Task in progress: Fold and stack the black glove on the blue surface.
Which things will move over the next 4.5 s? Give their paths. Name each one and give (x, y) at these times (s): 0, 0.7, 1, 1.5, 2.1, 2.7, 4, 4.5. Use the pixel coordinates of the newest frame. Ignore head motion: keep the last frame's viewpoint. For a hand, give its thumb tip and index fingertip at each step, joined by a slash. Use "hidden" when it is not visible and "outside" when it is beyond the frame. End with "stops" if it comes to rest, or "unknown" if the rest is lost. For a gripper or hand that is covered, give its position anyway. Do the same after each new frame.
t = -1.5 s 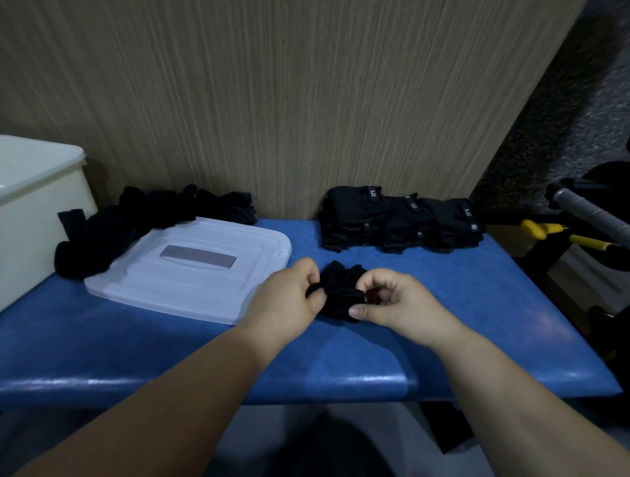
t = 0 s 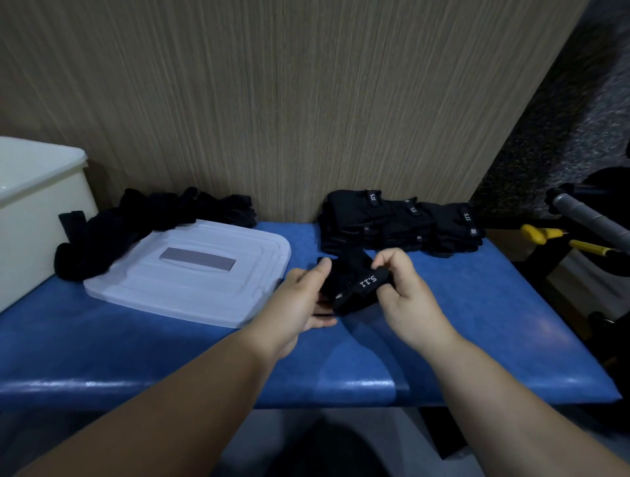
black fingerless glove: (352, 282) (346, 294) (362, 293) (339, 304) (346, 290) (367, 297) (408, 292) (421, 291)
left hand: (330, 263)/(331, 281) (320, 276)/(310, 267) (330, 281)/(321, 277) (345, 254)/(350, 272) (326, 261)/(340, 264) (358, 267)/(360, 268) (398, 265)/(401, 263) (408, 255)/(413, 260)
right hand: (384, 286)/(373, 273) (356, 275)/(345, 289) (372, 279)/(369, 272) (353, 286)/(343, 262) (385, 268)/(362, 290) (409, 282)/(392, 284) (463, 272)/(426, 272) (453, 265)/(445, 275)

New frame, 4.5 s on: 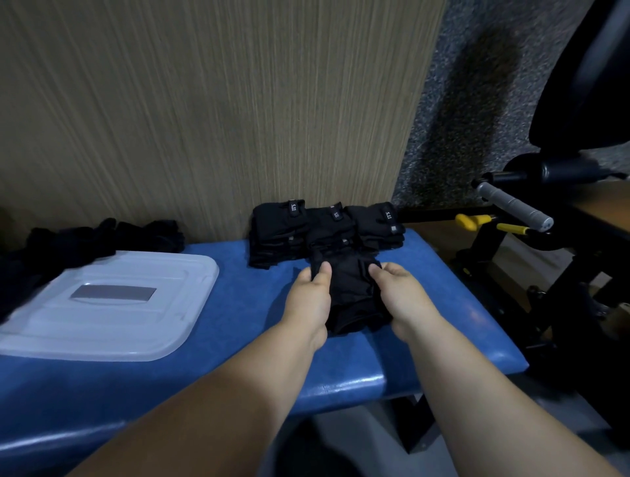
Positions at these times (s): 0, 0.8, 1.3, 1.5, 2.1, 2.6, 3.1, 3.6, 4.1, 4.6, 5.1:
black fingerless glove: (351, 292) (354, 302) (350, 302) (350, 301) (376, 296) stops
black fingerless glove: (12, 287) (12, 287) (12, 287) (12, 287) (12, 287) (12, 287) (12, 293) (33, 286) (176, 283) (285, 303) (265, 300)
left hand: (325, 260)/(332, 264) (349, 294)/(342, 270) (347, 301)/(334, 273) (334, 294)/(324, 267) (204, 299)/(200, 282) (28, 312)/(12, 293) outside outside (115, 293)/(114, 276) (251, 336)/(249, 322) (253, 310)/(247, 306)
right hand: (368, 264)/(361, 274) (359, 288)/(357, 263) (354, 296)/(357, 272) (350, 285)/(351, 264) (248, 299)/(247, 280) (107, 307)/(113, 295) (15, 293)/(38, 280) outside/(7, 281) (159, 281)/(161, 265) (280, 284)/(286, 276) (279, 292)/(281, 283)

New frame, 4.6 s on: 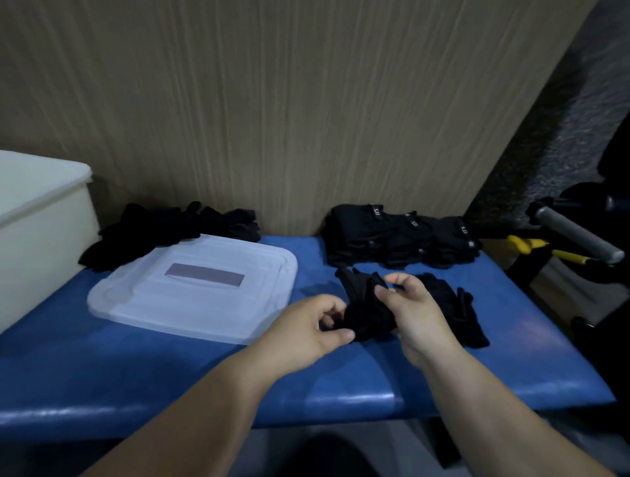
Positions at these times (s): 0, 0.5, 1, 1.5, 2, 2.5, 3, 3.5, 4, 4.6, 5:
black fingerless glove: (365, 305) (344, 300) (342, 306) (343, 309) (343, 294) (364, 302) (350, 307) (356, 320) (348, 316) (356, 318) (361, 317)
left hand: (354, 334)/(352, 320) (350, 308)/(345, 304) (343, 303)/(343, 297) (328, 301)/(349, 292) (324, 289)/(340, 272) (337, 288)/(355, 303) (331, 289)/(324, 279) (336, 301)/(326, 270) (347, 315)/(344, 287) (351, 317)/(347, 287) (359, 317)/(359, 286)
right hand: (374, 286)/(381, 280) (374, 294)/(376, 285) (348, 308)/(353, 294) (362, 298)/(364, 293) (372, 284)/(360, 332) (383, 290)/(370, 280) (373, 291)/(358, 275) (372, 303)/(389, 260) (358, 326)/(358, 294) (381, 305)/(371, 273) (482, 309)/(479, 322)

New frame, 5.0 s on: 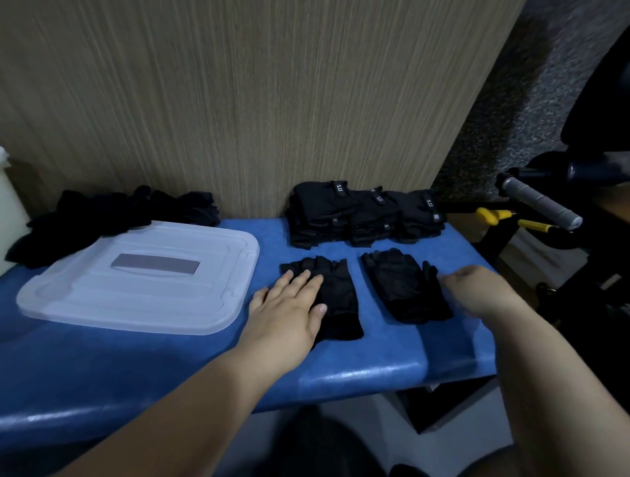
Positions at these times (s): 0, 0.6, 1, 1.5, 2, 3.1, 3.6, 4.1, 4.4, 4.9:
black fingerless glove: (406, 286) (389, 288) (378, 280) (317, 287) (322, 286) (323, 277) (327, 294) (327, 292) (321, 295) (332, 296)
black fingerless glove: (328, 297) (330, 296) (329, 297) (319, 330) (326, 327) (332, 327) stops
left hand: (320, 297)/(320, 266) (324, 297)/(321, 268) (327, 297)/(322, 268) (293, 266)/(303, 278) (314, 276)/(291, 264) (303, 258)/(295, 260) (303, 279)/(298, 261) (318, 276)/(329, 255) (314, 295)/(316, 267) (291, 306)/(325, 270)
right hand: (445, 281)/(442, 294) (405, 285)/(423, 290) (395, 265)/(399, 247) (325, 253)/(335, 230) (339, 280)/(353, 280) (345, 254)/(343, 256) (348, 271)/(352, 256) (342, 276)/(331, 260) (333, 296)/(326, 272) (350, 286)/(338, 280)

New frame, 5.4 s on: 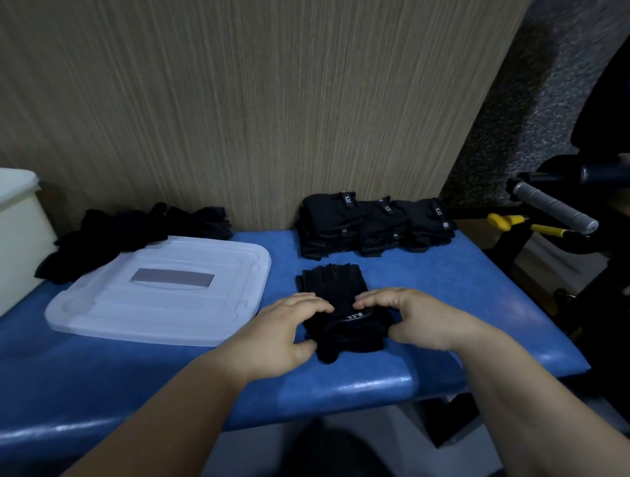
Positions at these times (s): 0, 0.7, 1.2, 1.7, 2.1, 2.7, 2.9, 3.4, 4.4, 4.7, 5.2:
black fingerless glove: (341, 306) (339, 286) (334, 297) (341, 300) (334, 303) (340, 310) (338, 315) (346, 305) (401, 209) (398, 193) (373, 201)
black fingerless glove: (343, 334) (339, 295) (334, 307) (341, 310) (335, 311) (340, 318) (338, 323) (346, 315) (399, 217) (395, 201) (371, 209)
left hand: (315, 340)/(335, 302) (313, 291)/(318, 292) (307, 286)/(293, 259) (331, 302)/(338, 271) (335, 311)/(330, 275) (332, 312)/(324, 272) (322, 301)/(293, 265) (337, 292)/(303, 260) (377, 205)/(350, 187) (364, 192)/(356, 181) (356, 213)/(344, 192)
right hand: (391, 332)/(349, 307) (354, 308)/(350, 293) (352, 287)/(359, 296) (358, 291)/(362, 255) (338, 297)/(335, 267) (338, 300)/(347, 274) (344, 306)/(360, 297) (352, 298)/(371, 308) (405, 211)/(417, 203) (399, 191)/(415, 184) (382, 198)/(399, 186)

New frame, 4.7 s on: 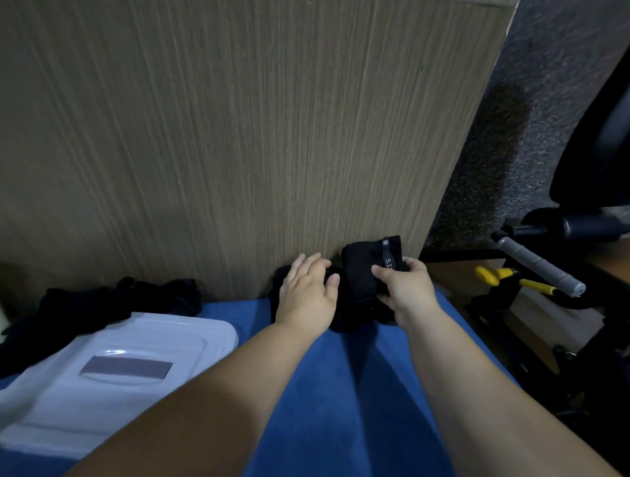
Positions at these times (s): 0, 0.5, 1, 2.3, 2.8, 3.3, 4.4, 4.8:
black fingerless glove: (370, 268) (346, 273) (343, 279) (355, 275) stops
black fingerless glove: (368, 275) (344, 281) (342, 286) (356, 282) stops
black fingerless glove: (170, 297) (170, 297) (170, 297) (170, 297) (170, 297) (172, 300) (304, 403) (301, 399)
left hand: (332, 271)/(326, 255) (327, 289)/(316, 264) (333, 294)/(327, 267) (177, 313)/(173, 305) (142, 314)/(135, 298) (136, 299)/(128, 294) (290, 415)/(289, 424) (276, 422)/(293, 407)
right hand: (371, 266)/(388, 257) (355, 271)/(373, 257) (347, 272)/(352, 258) (215, 304)/(216, 305) (180, 306)/(193, 290) (193, 305)/(186, 310) (314, 431)/(302, 410) (307, 438)/(307, 420)

